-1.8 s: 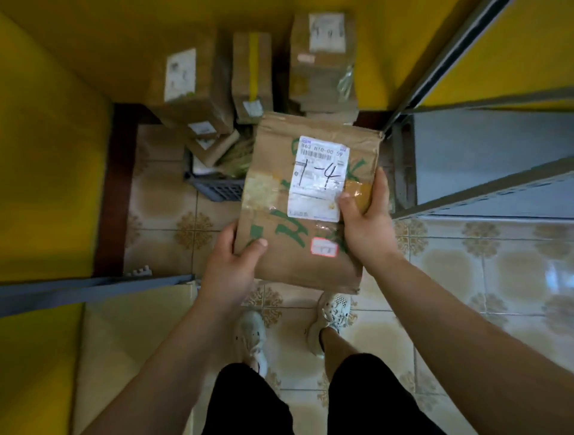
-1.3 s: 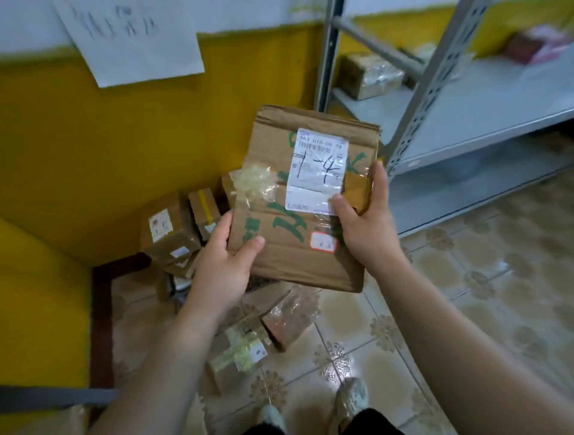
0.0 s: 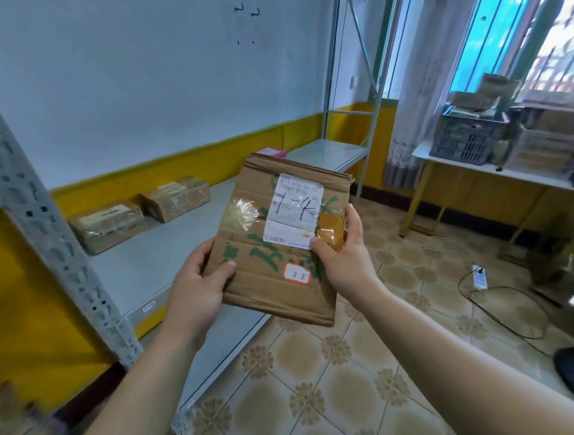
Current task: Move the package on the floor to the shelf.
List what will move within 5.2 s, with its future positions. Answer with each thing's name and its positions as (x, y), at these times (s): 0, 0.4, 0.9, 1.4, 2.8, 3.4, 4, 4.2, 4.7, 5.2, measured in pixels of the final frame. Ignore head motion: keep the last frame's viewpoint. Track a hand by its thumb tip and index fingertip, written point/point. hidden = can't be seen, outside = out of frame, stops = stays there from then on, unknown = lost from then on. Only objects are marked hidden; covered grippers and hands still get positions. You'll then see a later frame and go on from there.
cardboard box with green print and orange tape: (283, 238) (315, 186) (309, 160) (261, 176) (253, 158) (244, 157) (239, 156) (239, 156) (240, 156) (245, 155)
left hand: (231, 259)/(227, 238) (282, 195)/(282, 178) (287, 171)/(286, 158) (243, 184)/(237, 177) (230, 221)/(212, 222) (231, 220)/(211, 221) (231, 219)/(211, 219) (231, 219)/(211, 220) (231, 221)/(212, 221) (224, 204)/(207, 209)
right hand: (316, 234)/(351, 199) (341, 183)/(366, 160) (324, 153)/(334, 137) (270, 167)/(276, 156) (243, 166)/(239, 162) (232, 165)/(228, 161) (226, 163)/(223, 160) (227, 164)/(223, 159) (227, 164)/(224, 161) (223, 157)/(219, 153)

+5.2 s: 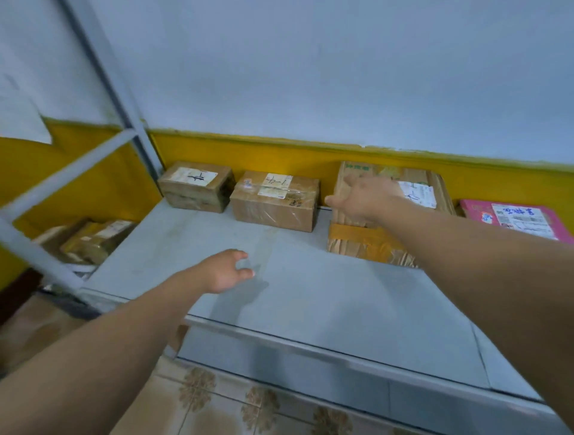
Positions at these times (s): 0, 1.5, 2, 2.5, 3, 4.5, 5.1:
cardboard box wrapped in clear tape: (98, 377) (98, 377) (98, 377) (98, 377) (94, 376) outside outside
left hand: (253, 270)/(244, 252) outside outside (45, 376)/(50, 372) (69, 380)/(69, 381) outside outside
right hand: (325, 195)/(349, 180) outside outside/(29, 320) (91, 357)/(112, 349) (94, 361)/(128, 352) outside outside

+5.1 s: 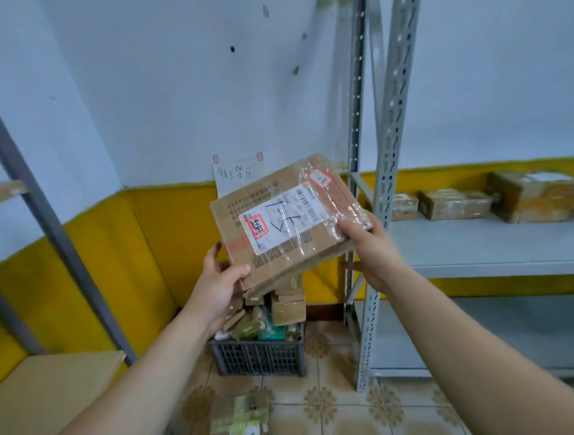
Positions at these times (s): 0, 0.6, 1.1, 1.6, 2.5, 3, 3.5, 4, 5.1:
cardboard box wrapped in clear tape: (289, 224) (401, 248) outside outside outside outside outside outside outside
left hand: (248, 267)/(227, 240) (305, 225)/(317, 227) outside outside outside outside outside outside outside
right hand: (337, 219)/(348, 211) (501, 212)/(518, 210) outside outside outside outside outside outside outside

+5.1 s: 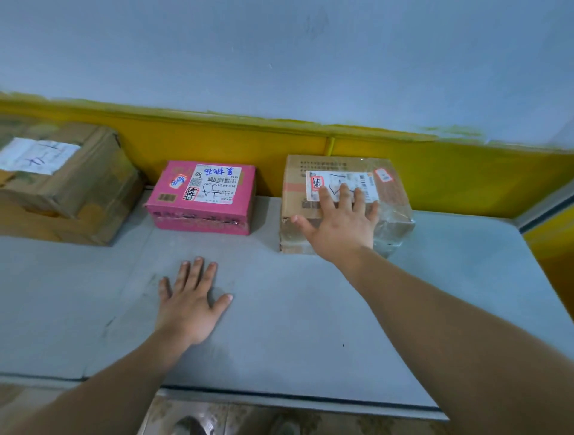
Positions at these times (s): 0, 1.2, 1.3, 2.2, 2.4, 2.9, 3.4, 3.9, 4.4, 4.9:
cardboard box wrapped in clear tape: (343, 202) (318, 208) stops
left hand: (228, 289)/(211, 257) outside outside unknown
right hand: (296, 214)/(325, 184) outside outside unknown

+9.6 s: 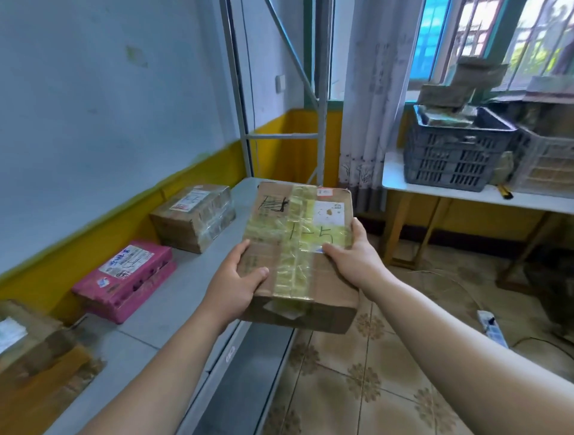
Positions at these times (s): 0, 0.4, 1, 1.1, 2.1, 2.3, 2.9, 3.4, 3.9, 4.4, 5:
cardboard box with yellow-green tape: (299, 256) (325, 207) (293, 200) (289, 197) (269, 181) (263, 178) (254, 174) (250, 173) (246, 176) stops
left hand: (265, 263)/(251, 235) (303, 209)/(287, 193) (277, 201)/(264, 193) (274, 199)/(261, 192) (257, 225)/(240, 231) (257, 226)/(238, 229) (257, 226)/(237, 229) (257, 227)/(237, 229) (257, 226)/(237, 229) (264, 216)/(248, 220) (302, 260)/(265, 265)
right hand: (325, 240)/(351, 212) (345, 193)/(356, 174) (305, 187)/(312, 174) (300, 185)/(306, 173) (274, 184)/(264, 178) (263, 182)/(257, 177) (253, 181)/(246, 176) (247, 181)/(241, 176) (247, 181)/(241, 176) (258, 182)/(251, 180) (248, 240)/(222, 238)

